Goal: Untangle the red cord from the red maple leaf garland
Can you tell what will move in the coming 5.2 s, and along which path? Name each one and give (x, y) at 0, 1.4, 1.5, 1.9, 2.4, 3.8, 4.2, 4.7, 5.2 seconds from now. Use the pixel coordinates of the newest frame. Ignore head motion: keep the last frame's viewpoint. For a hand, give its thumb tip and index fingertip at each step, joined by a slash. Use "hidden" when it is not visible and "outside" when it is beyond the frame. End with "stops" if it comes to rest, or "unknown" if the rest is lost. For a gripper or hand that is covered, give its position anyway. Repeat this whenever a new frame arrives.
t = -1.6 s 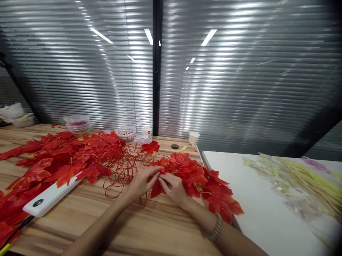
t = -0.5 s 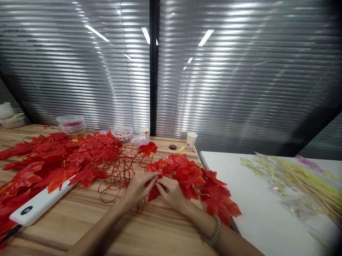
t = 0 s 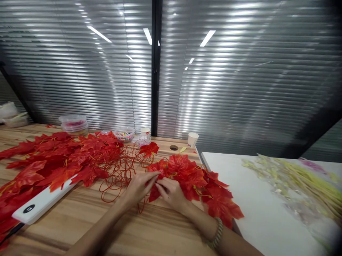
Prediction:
red cord: (122, 175) (122, 175) (122, 174) (124, 171) (124, 172) (122, 174) (124, 177) (124, 180) (134, 169)
red maple leaf garland: (193, 183) (192, 181) (192, 180) (191, 179) (190, 177) (194, 183) (194, 186) (195, 188) (200, 186)
left hand: (155, 179)/(162, 173) (157, 180)/(162, 173) (157, 177)/(160, 170) (158, 175)/(155, 165) (152, 172)/(153, 164) (164, 202)/(171, 182) (152, 225)/(164, 206) (137, 197)/(143, 180) (157, 180)/(153, 184)
right hand: (158, 186)/(154, 186) (159, 187)/(154, 188) (159, 186)/(154, 187) (163, 180)/(158, 178) (166, 180)/(163, 177) (169, 171)/(169, 168) (168, 172)/(167, 170) stops

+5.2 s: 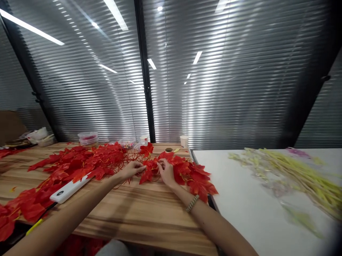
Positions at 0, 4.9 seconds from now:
red cord: (131, 161) (119, 170)
red maple leaf garland: (183, 172) (173, 170)
red-orange maple leaf sprig: (80, 174) (156, 183)
left hand: (147, 167)/(146, 172) (150, 174)/(149, 173)
right hand: (158, 163)/(157, 163) (161, 170)/(153, 171)

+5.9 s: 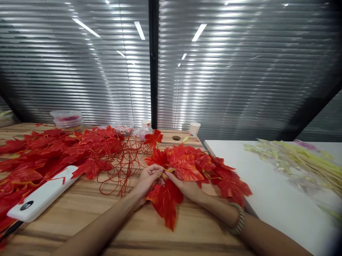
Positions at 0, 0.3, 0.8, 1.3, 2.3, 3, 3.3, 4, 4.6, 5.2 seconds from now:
red-orange maple leaf sprig: (175, 181) (174, 179) (173, 178) (174, 177) (172, 178) (182, 164) (177, 164) (181, 166) (171, 158) (169, 159)
left hand: (164, 170)/(164, 172) (165, 170)/(163, 173) (167, 171)/(164, 175) (165, 169)/(161, 174) (163, 165)/(160, 171) (173, 178)/(172, 173) (165, 166)/(164, 165) (171, 176)/(170, 174) (152, 156)/(154, 153) (148, 152)/(162, 152)
right hand: (168, 173)/(165, 175) (167, 173)/(165, 176) (167, 174)/(166, 175) (166, 174)/(162, 170) (167, 172)/(163, 173) (179, 157)/(177, 153) (177, 158)/(175, 154) (178, 158)/(175, 153) (168, 169)/(165, 166) (177, 161)/(178, 156)

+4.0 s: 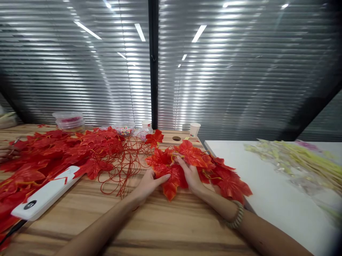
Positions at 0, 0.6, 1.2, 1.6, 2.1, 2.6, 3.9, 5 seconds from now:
red-orange maple leaf sprig: (181, 166) (171, 158) (169, 159) (173, 157) (173, 154) (186, 158) (170, 165) (172, 162)
left hand: (171, 176)/(170, 174) (152, 156)/(154, 153) (148, 152)/(162, 152) (151, 153)/(162, 156) (159, 162)/(159, 159) (144, 156)/(146, 151) (130, 152)/(132, 150) (154, 164)/(153, 161)
right hand: (178, 158)/(175, 154) (168, 169)/(165, 166) (177, 161)/(178, 156) (179, 158)/(181, 154) (180, 156)/(179, 153) (188, 161)/(187, 155) (193, 158)/(187, 153) (163, 188)/(150, 179)

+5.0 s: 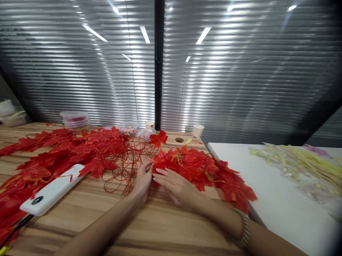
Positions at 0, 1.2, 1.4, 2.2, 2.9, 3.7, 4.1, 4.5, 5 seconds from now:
left hand: (157, 164)/(155, 162) (160, 164)/(159, 162) (160, 164)/(159, 162) (161, 165)/(160, 164) (162, 167)/(161, 164) (162, 168)/(163, 166) (163, 170)/(165, 167) (164, 170)/(166, 168) (167, 173)/(171, 171)
right hand: (166, 189)/(153, 179) (165, 187)/(156, 176) (165, 187)/(156, 175) (164, 190)/(156, 177) (164, 191)/(157, 180) (165, 190)/(157, 181) (164, 191)/(158, 183) (164, 191)/(158, 184) (164, 192)/(159, 188)

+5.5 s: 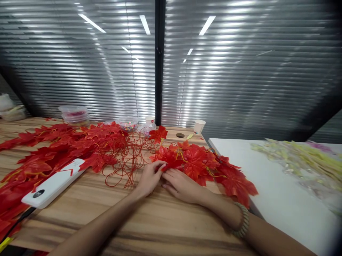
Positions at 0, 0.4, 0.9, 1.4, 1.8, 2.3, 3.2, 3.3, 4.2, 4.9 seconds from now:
left hand: (167, 166)/(170, 165) (164, 164)/(166, 163) (162, 161)/(163, 159) (162, 162)/(164, 159) (163, 163)/(165, 161) (165, 163)/(166, 162) (168, 166)/(169, 166) stops
right hand: (164, 186)/(159, 179) (164, 185)/(158, 173) (165, 183)/(160, 168) (165, 184)/(159, 169) (164, 184)/(159, 173) (164, 185)/(158, 173) (165, 186)/(159, 178) (165, 186)/(159, 178) (164, 186)/(159, 177) (164, 186)/(159, 181)

